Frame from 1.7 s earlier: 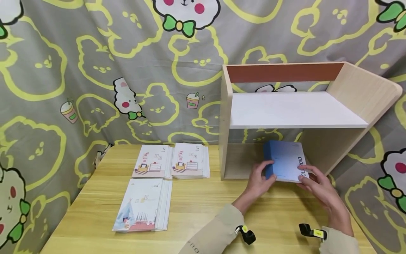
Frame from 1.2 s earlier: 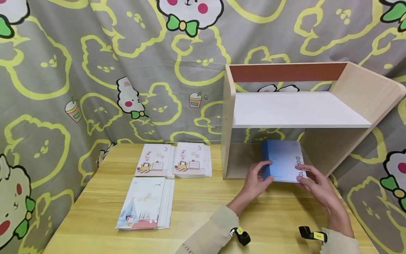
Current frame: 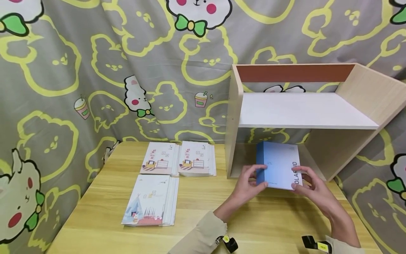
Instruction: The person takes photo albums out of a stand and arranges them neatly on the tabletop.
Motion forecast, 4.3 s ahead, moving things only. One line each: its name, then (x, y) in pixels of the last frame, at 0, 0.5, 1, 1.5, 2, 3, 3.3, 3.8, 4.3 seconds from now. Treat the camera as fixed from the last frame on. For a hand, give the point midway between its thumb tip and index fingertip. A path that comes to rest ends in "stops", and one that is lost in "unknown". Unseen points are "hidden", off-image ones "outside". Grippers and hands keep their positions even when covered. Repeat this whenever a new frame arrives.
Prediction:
stack of blue Polaroid photo albums: (279, 165) (279, 165) (277, 165) (272, 167) (271, 166) (257, 159) (253, 157) (244, 156) (235, 158)
left hand: (269, 177) (269, 178) (268, 180) (263, 183) (260, 184) (243, 177) (236, 174) (226, 173) (217, 171)
right hand: (295, 177) (294, 179) (295, 179) (292, 181) (292, 181) (275, 176) (271, 174) (264, 170) (254, 166)

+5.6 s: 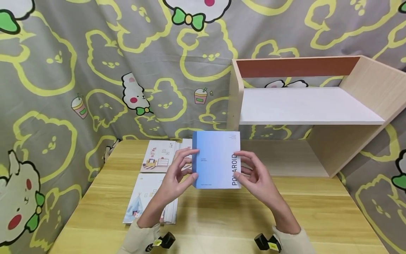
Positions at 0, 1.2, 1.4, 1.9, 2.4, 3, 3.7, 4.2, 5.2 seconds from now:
stack of blue Polaroid photo albums: (217, 159) (213, 163) (213, 164) (210, 168) (208, 171) (205, 175) (204, 177) (203, 181) (201, 187)
left hand: (197, 164) (196, 166) (195, 167) (193, 170) (190, 173) (189, 177) (188, 179) (188, 182) (187, 187)
right hand: (236, 165) (231, 168) (230, 170) (226, 173) (222, 175) (219, 179) (218, 179) (217, 183) (213, 188)

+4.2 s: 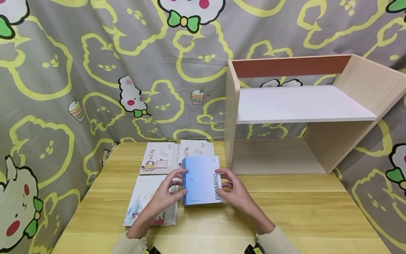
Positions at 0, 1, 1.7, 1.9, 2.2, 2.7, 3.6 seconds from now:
stack of blue Polaroid photo albums: (202, 181) (200, 187) (198, 190) stops
left hand: (187, 182) (186, 187) (184, 192) stops
right hand: (215, 182) (212, 188) (209, 192) (209, 191) (209, 192) (209, 193) (211, 196)

